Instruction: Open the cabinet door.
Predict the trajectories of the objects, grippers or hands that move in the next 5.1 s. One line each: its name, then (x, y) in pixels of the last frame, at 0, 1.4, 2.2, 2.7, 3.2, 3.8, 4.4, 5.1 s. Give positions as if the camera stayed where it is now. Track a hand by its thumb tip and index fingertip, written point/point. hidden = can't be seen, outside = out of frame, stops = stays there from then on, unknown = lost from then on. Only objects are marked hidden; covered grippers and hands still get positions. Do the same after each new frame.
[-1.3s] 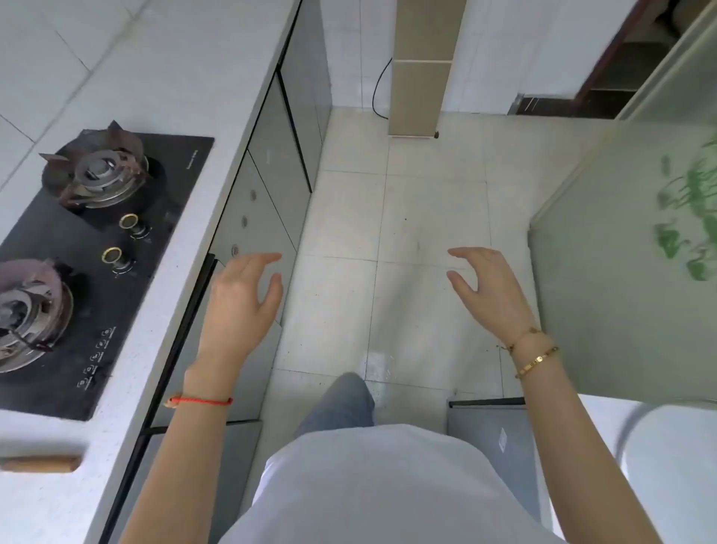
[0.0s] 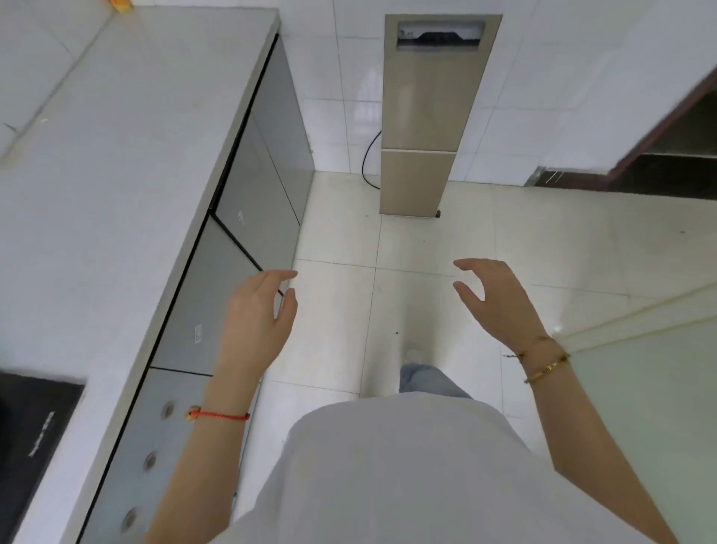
grey cabinet door with black trim (left-hinged): (211, 308) (211, 308) (211, 308) (211, 308) (211, 308) (221, 300) (228, 296) (258, 297)
left hand: (288, 293)/(293, 277) (209, 161)/(199, 158) (250, 186)/(239, 186) (266, 250)/(255, 250) (237, 238)/(224, 236) (201, 239)/(192, 238) (209, 235)/(204, 232) (263, 245)/(244, 249)
right hand: (459, 285)/(458, 266) (253, 103)/(240, 104) (259, 135)/(248, 138) (266, 206)/(254, 206) (246, 219)/(231, 214) (240, 218)/(224, 213) (244, 223)/(228, 218) (278, 243)/(259, 234)

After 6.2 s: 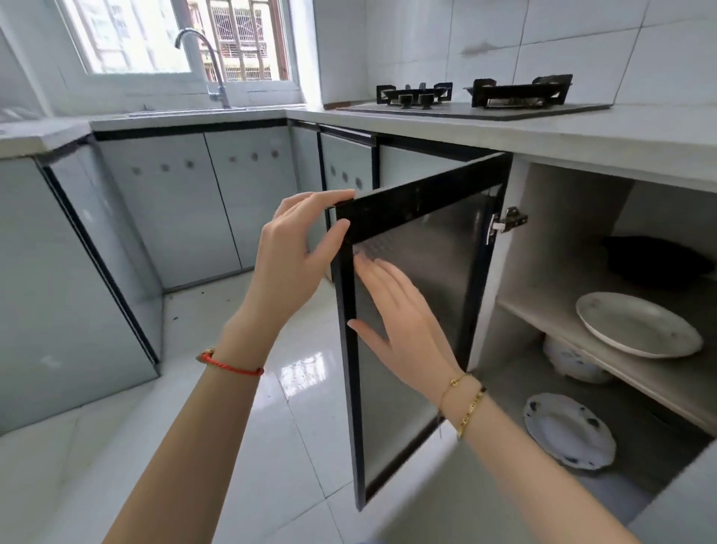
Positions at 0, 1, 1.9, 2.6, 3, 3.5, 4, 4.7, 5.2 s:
grey cabinet door with black trim (left-hinged): (420, 320) (400, 313) (403, 287) stops
grey cabinet door with black trim (right-hinged): (686, 510) (686, 510) (686, 510) outside outside hidden hidden hidden hidden
left hand: (343, 221)/(349, 191) (335, 204)/(340, 177) outside outside outside unknown
right hand: (350, 316)/(362, 258) (371, 289)/(376, 244) outside outside unknown

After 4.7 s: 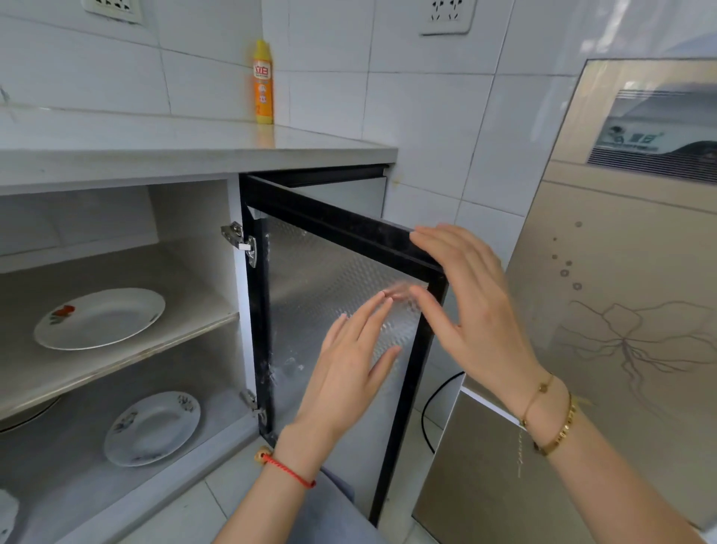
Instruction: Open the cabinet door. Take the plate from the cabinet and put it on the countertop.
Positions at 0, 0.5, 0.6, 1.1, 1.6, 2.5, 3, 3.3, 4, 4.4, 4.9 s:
left hand: (397, 345)/(389, 296) (163, 358)/(165, 324) (84, 381)/(85, 343) outside outside outside outside unknown
right hand: (414, 281)/(418, 234) (260, 298)/(253, 255) (216, 308)/(208, 268) (5, 361)/outside outside outside outside outside outside outside outside

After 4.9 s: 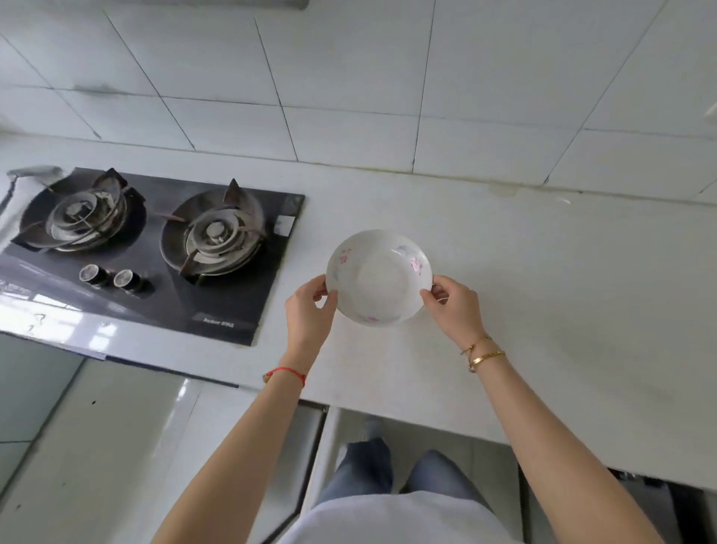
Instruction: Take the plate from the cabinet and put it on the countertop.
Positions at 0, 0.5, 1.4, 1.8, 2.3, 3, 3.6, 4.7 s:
white deep plate with pink flowers: (379, 277) (375, 210) (377, 203) stops
left hand: (333, 292)/(341, 280) (339, 218)/(343, 209) (341, 211)/(336, 200) (345, 249)/(343, 233) (377, 373)/(379, 348) outside (453, 518)/(453, 495) (463, 376)/(457, 373)
right hand: (425, 293)/(426, 297) (410, 221)/(413, 227) (416, 218)/(424, 212) (457, 266)/(462, 248) (545, 409)/(550, 381) outside (571, 530)/(572, 507) (518, 389)/(518, 388)

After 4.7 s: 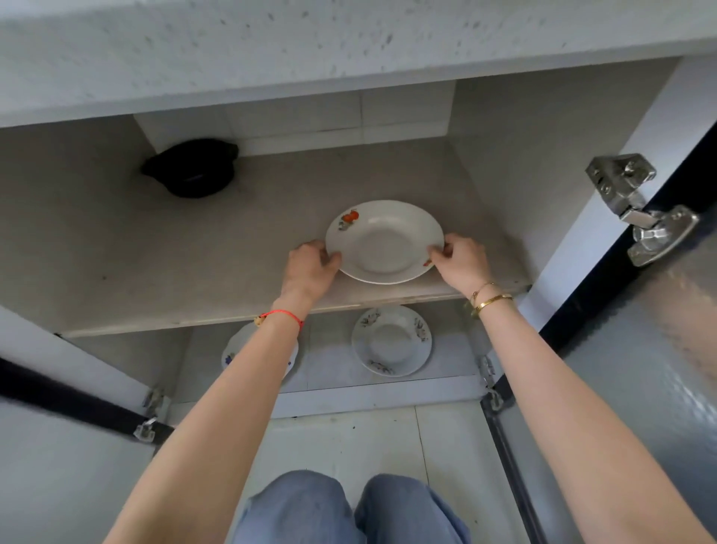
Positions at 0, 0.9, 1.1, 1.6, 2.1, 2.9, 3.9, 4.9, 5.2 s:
white plate with orange-red flowers: (384, 241) (384, 316) (422, 410) hidden hidden outside outside outside outside
left hand: (336, 255)/(329, 260) (303, 366)/(293, 350) (253, 517)/(239, 464) unknown
right hand: (429, 247)/(433, 252) (471, 344)/(468, 332) (576, 448)/(560, 415) unknown

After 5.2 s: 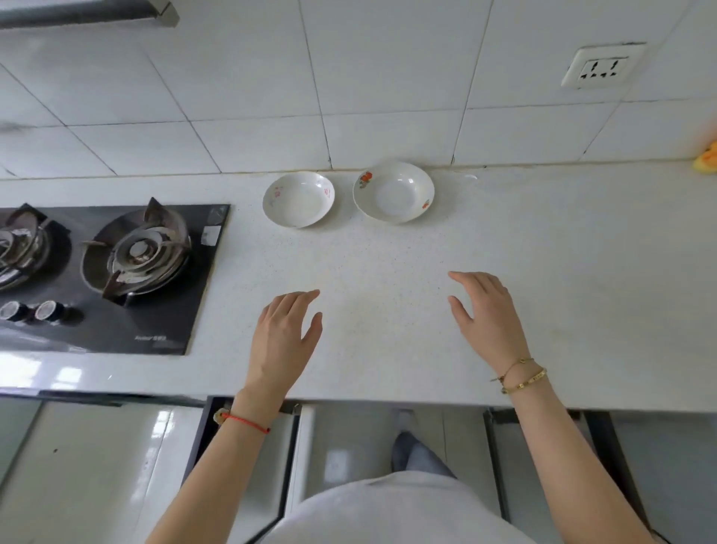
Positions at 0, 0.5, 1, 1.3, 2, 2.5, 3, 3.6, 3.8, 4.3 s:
left hand: (316, 317)/(315, 297) (235, 519)/(239, 486) outside outside (307, 434)/(305, 423) (319, 402)/(317, 393) (325, 385)/(320, 378) (329, 382)/(324, 380) (331, 382)/(326, 380) (333, 395)/(331, 393)
right hand: (455, 300)/(454, 277) (422, 504)/(421, 470) outside/(437, 531) outside/(440, 521) (386, 424)/(386, 411) (375, 392)/(376, 382) (368, 374)/(372, 367) (367, 373)/(371, 370) (367, 374)/(371, 371) (370, 384)/(370, 381)

